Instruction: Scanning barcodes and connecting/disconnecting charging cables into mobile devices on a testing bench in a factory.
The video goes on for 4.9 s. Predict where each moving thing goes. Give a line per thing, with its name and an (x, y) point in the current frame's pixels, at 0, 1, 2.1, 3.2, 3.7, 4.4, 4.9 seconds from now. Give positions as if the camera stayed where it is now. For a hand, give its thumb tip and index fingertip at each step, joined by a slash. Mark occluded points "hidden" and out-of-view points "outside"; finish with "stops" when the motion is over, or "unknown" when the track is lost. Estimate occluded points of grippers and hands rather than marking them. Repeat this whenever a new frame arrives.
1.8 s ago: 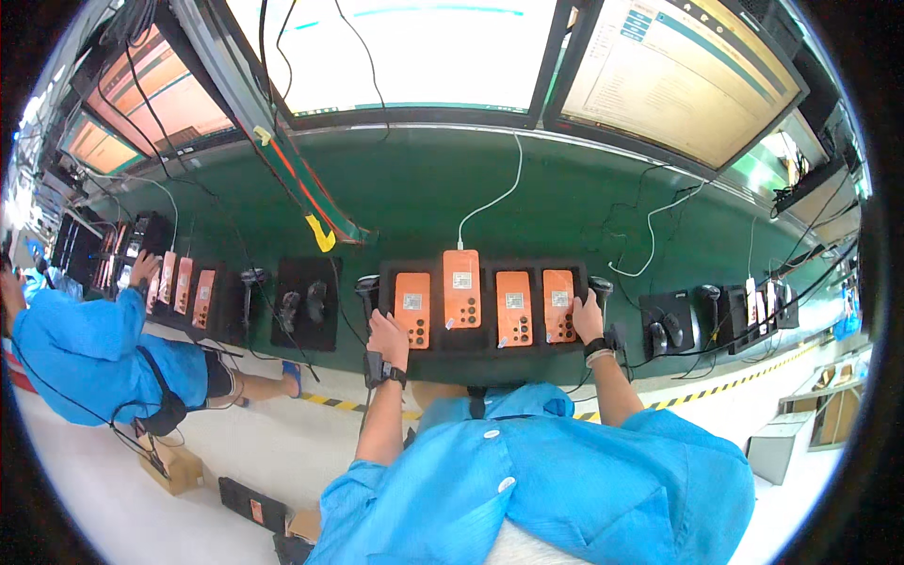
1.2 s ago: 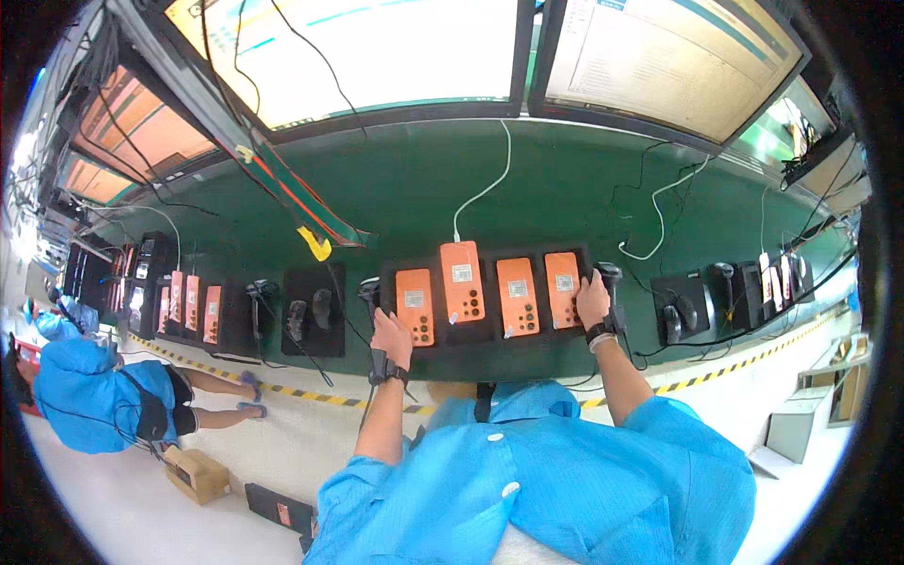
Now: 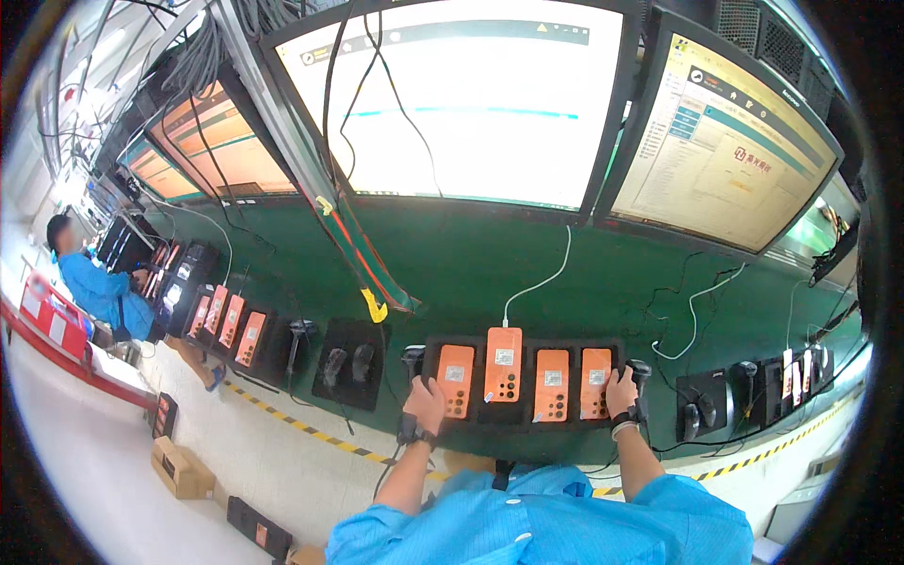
orange smartphone: (503, 364) (503, 364) (502, 383) stops
white charging cable: (554, 275) (554, 275) (568, 293) (566, 274) stops
left hand: (431, 380)/(419, 378) (432, 380)/(419, 378) (434, 381)/(423, 381) (431, 378)/(424, 383) (514, 443)/(511, 432) (672, 514)/(668, 508) (743, 429)/(741, 420)
right hand: (616, 371)/(625, 367) (616, 371)/(625, 368) (506, 338)/(510, 346) (578, 389)/(573, 381) (592, 496)/(590, 491) (677, 542)/(672, 540) (719, 499)/(713, 499)

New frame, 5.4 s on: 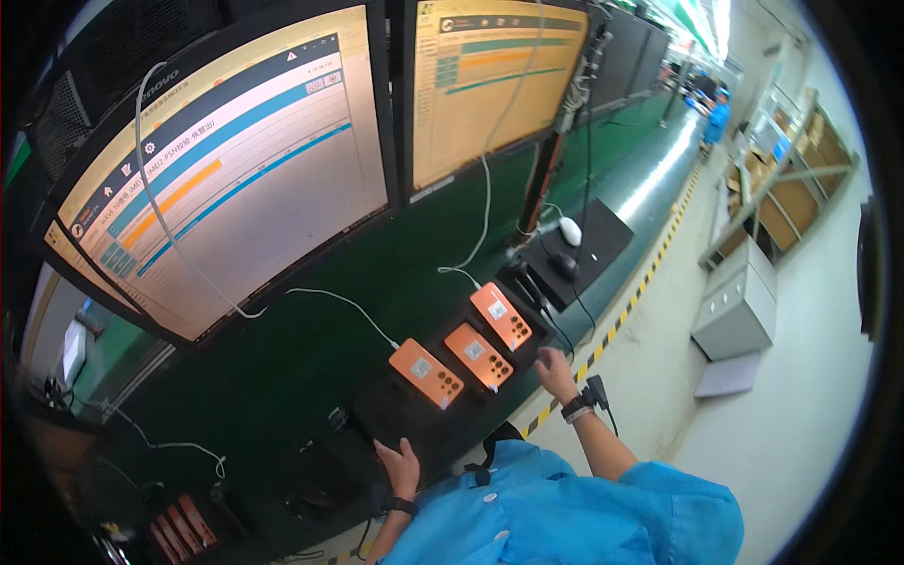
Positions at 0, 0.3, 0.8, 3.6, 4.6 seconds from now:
left hand: (404, 441)/(375, 439) (382, 436)/(368, 443) (378, 432)/(374, 447) unknown
right hand: (539, 361)/(543, 349) (518, 311)/(523, 301) (517, 311)/(520, 309) (513, 307)/(518, 309) (512, 303)/(514, 307)

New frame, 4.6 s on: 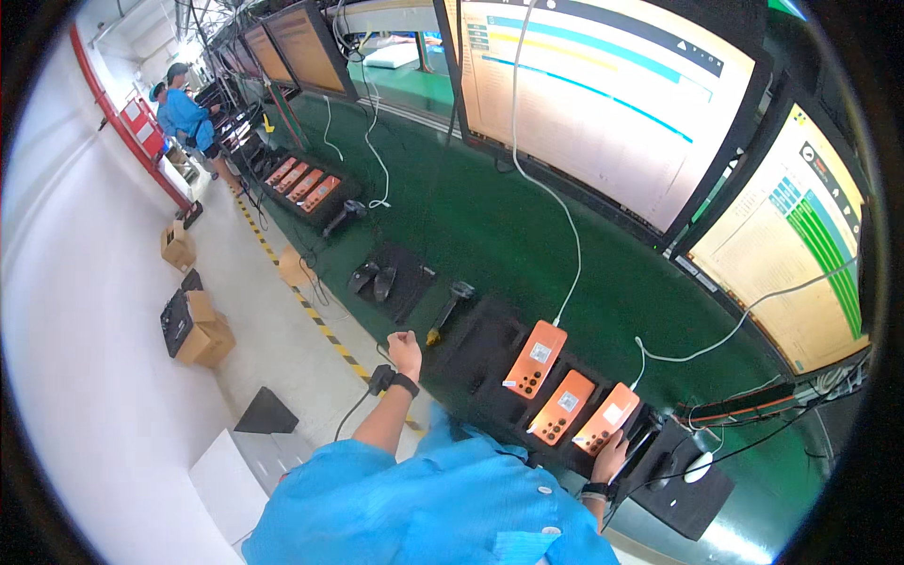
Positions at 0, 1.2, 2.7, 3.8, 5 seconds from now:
looped white charging cable: (734, 328) (688, 373) (736, 368) (713, 387) (721, 348)
black handheld barcode scanner: (646, 431) (646, 431) (619, 437) (586, 421) (617, 423)
orange smartphone: (606, 418) (595, 433) (601, 428) stops
left hand: (410, 330)/(406, 337) (563, 398)/(578, 377) (568, 401)/(591, 360) (572, 398)/(589, 358) (563, 399)/(581, 367)
right hand: (619, 430)/(615, 435) (619, 396)/(615, 406) (604, 447)/(622, 446) (569, 440)/(593, 434) (597, 434)/(615, 437)

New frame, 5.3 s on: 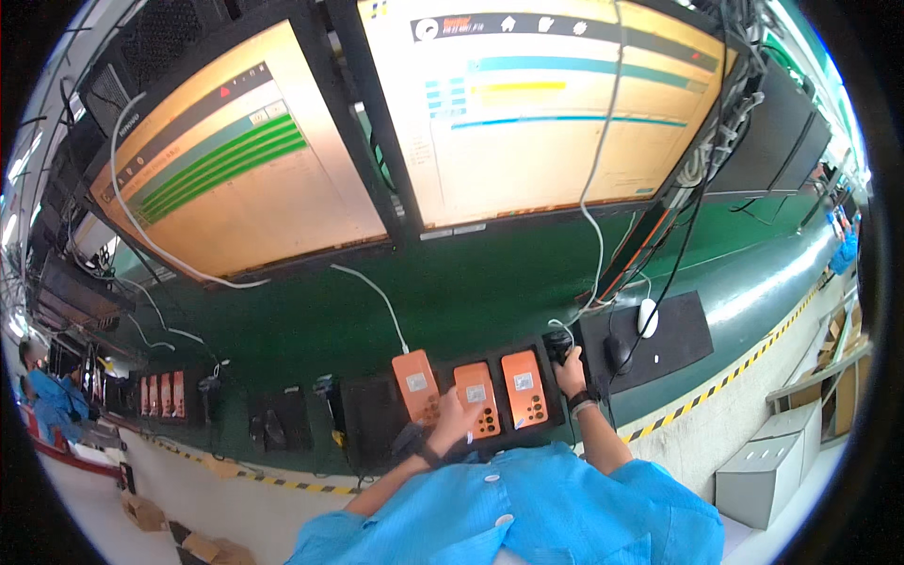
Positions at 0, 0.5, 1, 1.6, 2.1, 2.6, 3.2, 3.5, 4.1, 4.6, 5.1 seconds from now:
black foam tray of phones: (164, 395) (164, 395) (164, 395) (164, 395) (164, 395) (164, 395) (164, 395) (164, 395) (164, 395) (162, 408) (161, 445)
orange smartphone: (154, 395) (154, 395) (154, 395) (154, 395) (154, 395) (154, 395) (154, 395) (154, 395) (154, 395) (152, 400) (147, 437)
looped white charging cable: (595, 229) (540, 281) (564, 301) (548, 265) (538, 268) stops
white charging cable: (342, 268) (342, 268) (342, 268) (342, 268) (325, 265) (344, 274) (341, 292) stops
orange smartphone: (417, 386) (417, 386) (417, 386) (417, 386) (415, 390) (433, 401) (416, 408) stops
left hand: (481, 404)/(466, 389) (479, 398)/(481, 383) (481, 400)/(484, 390) (457, 396)/(454, 389) (363, 514)/(367, 512) (345, 548)/(350, 546) (305, 548)/(313, 545) (246, 512)/(255, 511) (169, 433)/(179, 432) (153, 419)/(167, 413) (153, 455)/(168, 449)
right hand: (556, 357)/(569, 350) (522, 372)/(521, 367) (483, 382)/(479, 379) (486, 375)/(482, 358) (410, 347)/(417, 347) (426, 334)/(429, 337) (328, 462)/(325, 466) (201, 482)/(196, 467) (199, 381)/(211, 386) (181, 426)/(208, 424) (183, 477)/(210, 465)

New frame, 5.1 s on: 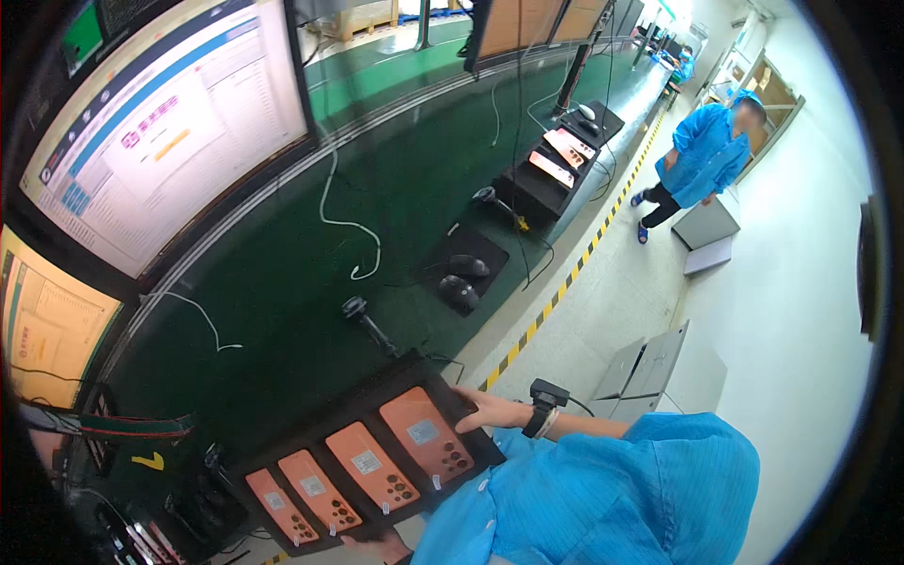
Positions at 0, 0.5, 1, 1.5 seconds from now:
black foam tray of phones: (356, 466) (543, 416) (605, 271) (594, 193)
orange smartphone: (319, 492) (514, 446) (593, 278) (583, 196)
left hand: (337, 522)/(337, 497) (479, 492)/(471, 458) (534, 356)/(535, 328) (530, 264)/(517, 268)
right hand: (454, 429)/(446, 389) (630, 348)/(606, 341) (667, 248)/(647, 251) (646, 172)/(632, 182)

